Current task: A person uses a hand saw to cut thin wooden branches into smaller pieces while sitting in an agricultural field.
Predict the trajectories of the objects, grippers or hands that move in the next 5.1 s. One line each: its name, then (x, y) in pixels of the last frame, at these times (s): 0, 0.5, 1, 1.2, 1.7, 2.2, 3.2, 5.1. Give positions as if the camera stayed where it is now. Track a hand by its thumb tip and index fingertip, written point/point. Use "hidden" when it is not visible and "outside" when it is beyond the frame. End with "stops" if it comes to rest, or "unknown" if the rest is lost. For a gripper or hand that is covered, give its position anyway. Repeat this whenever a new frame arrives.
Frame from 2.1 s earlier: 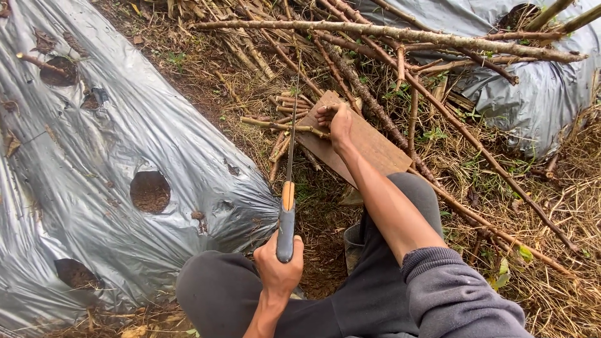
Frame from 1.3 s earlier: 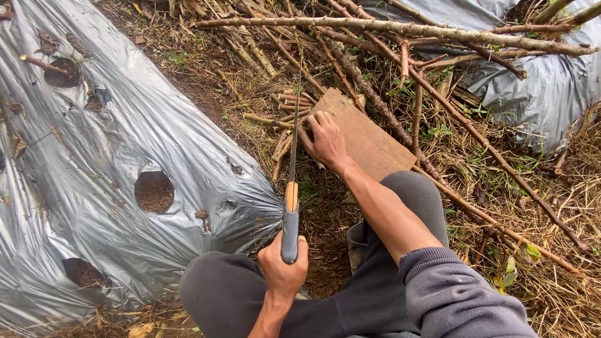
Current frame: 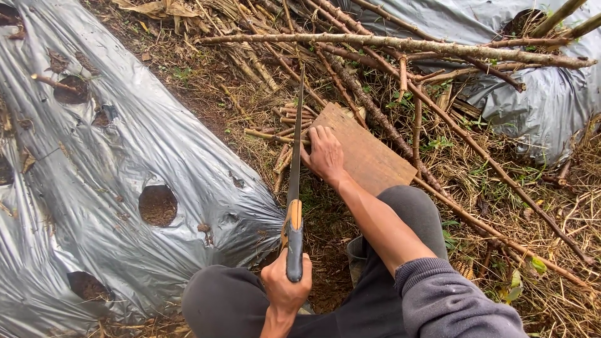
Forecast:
hand saw with grey and orange handle: (295, 197) (295, 197) (295, 195) (292, 195) (290, 204) (290, 178) (290, 184) (288, 210)
left hand: (303, 256)/(302, 269) (303, 257)/(302, 267) (303, 256)/(303, 264) (302, 255)/(299, 268) (301, 268)/(296, 284) (297, 236)/(298, 245) (301, 242)/(298, 258) (294, 310)/(291, 324)

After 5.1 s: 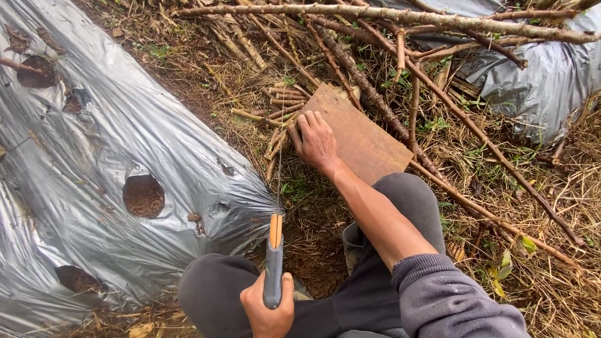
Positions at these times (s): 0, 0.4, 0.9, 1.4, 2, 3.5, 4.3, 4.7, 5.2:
hand saw with grey and orange handle: (277, 210) (277, 171) (278, 172) (277, 184) (276, 196) (271, 214) (271, 218) (266, 219) (263, 202)
left hand: (285, 315)/(283, 328) (288, 232)/(284, 250) (289, 230)/(289, 238) (288, 245)/(284, 264) (288, 261)/(287, 267) (281, 282)/(281, 300) (281, 288)/(279, 304) (274, 287)/(272, 310) (277, 272)/(278, 287)

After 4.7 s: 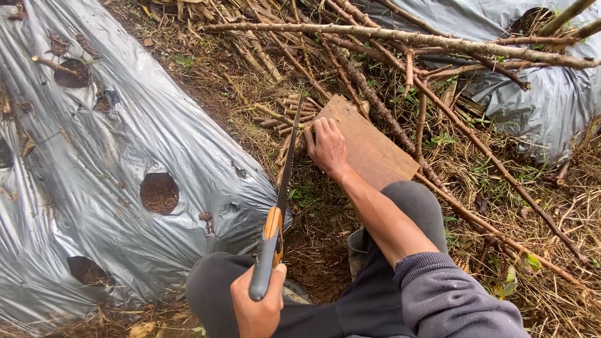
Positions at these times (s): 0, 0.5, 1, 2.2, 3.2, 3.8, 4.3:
hand saw with grey and orange handle: (277, 207) (275, 190) (289, 168) (286, 193) (279, 207) stops
left hand: (281, 270)/(278, 292) (284, 256)/(285, 271) (298, 226)/(298, 238) (291, 257)/(286, 271) (281, 276)/(278, 285) (286, 265)/(283, 278) (281, 271)/(281, 282)

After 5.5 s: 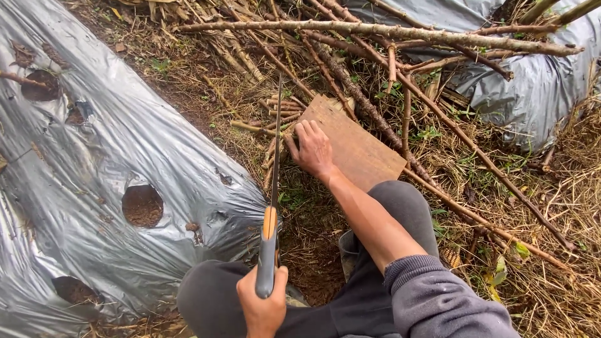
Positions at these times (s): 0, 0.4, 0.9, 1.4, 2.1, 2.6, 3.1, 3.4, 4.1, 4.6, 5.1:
hand saw with grey and orange handle: (271, 203) (276, 171) (273, 175) (269, 179) (200, 155) (183, 151) (196, 140) (212, 136) (218, 141) (193, 151) (181, 145)
short thin stick: (270, 132) (272, 132) (273, 133) (290, 135) (268, 109) (322, 103) (349, 114) (345, 114) (343, 109) hidden hidden
left hand: (282, 270)/(279, 284) (287, 230)/(283, 250) (283, 235)/(280, 250) (275, 237)/(275, 246) (222, 198)/(228, 216) (208, 189)/(214, 208) (219, 178)/(223, 195) (229, 166)/(226, 174) (238, 174)/(237, 183) (224, 186)/(233, 202) (218, 185)/(226, 199)
right hand: (286, 133)/(297, 132) (289, 133)/(299, 134) (289, 131)/(299, 131) (287, 133)/(297, 132) (265, 115)/(266, 106) (315, 118)/(329, 98) (341, 130)/(353, 123) (331, 138)/(345, 131) (313, 137)/(327, 128) (343, 98)/(355, 93) (336, 67)/(348, 55)

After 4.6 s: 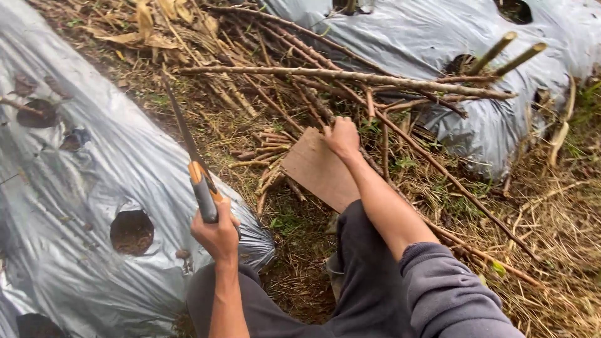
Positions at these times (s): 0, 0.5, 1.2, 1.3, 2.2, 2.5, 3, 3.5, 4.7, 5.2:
hand saw with grey and orange handle: (198, 165) (186, 161) (171, 181) (170, 186) (165, 182) (139, 186) (142, 186) (140, 185) (153, 177) (190, 166)
long pale knobbly branch: (352, 76) (352, 76) (359, 78) (360, 82) (377, 86) (410, 167) (388, 183) (359, 169) (353, 169) (366, 168)
left hand: (226, 199)/(233, 214) (218, 199)/(225, 212) (208, 226)/(211, 232) (207, 229)/(209, 229) (202, 226)/(208, 229) (191, 229)/(197, 231) (195, 225)/(207, 242) (191, 223)/(200, 236) (198, 219)/(208, 236) (224, 216)/(227, 233)
right hand: (327, 129)/(337, 125) (320, 103)/(330, 93) (367, 90)/(381, 71) (366, 91)/(383, 82) (459, 124)/(474, 130) (474, 191)/(492, 201) (347, 150)/(356, 140) (333, 163)/(345, 158) (302, 166)/(301, 155) (292, 160)/(298, 148)

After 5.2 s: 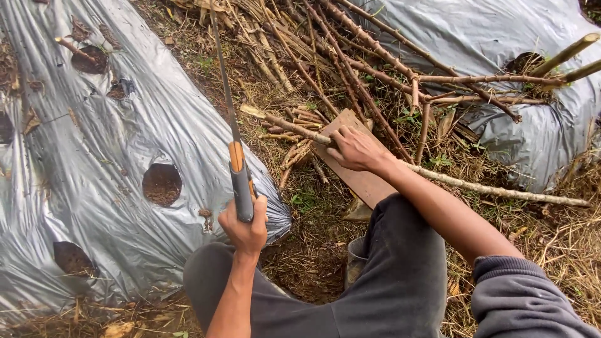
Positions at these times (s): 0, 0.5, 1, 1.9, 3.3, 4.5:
hand saw with grey and orange handle: (237, 141) (291, 172) (308, 179) (307, 185) (303, 209) (296, 219)
left hand: (262, 194)/(262, 211) (301, 231)/(297, 239) (311, 237)/(309, 244) (310, 243)/(306, 252) (311, 273)/(309, 284) (300, 285)/(299, 279)
right hand: (329, 150)/(336, 139) (317, 130)/(324, 139) (332, 124)/(338, 121) (317, 131)/(326, 141) (322, 134)/(326, 143) (320, 135)/(324, 145)

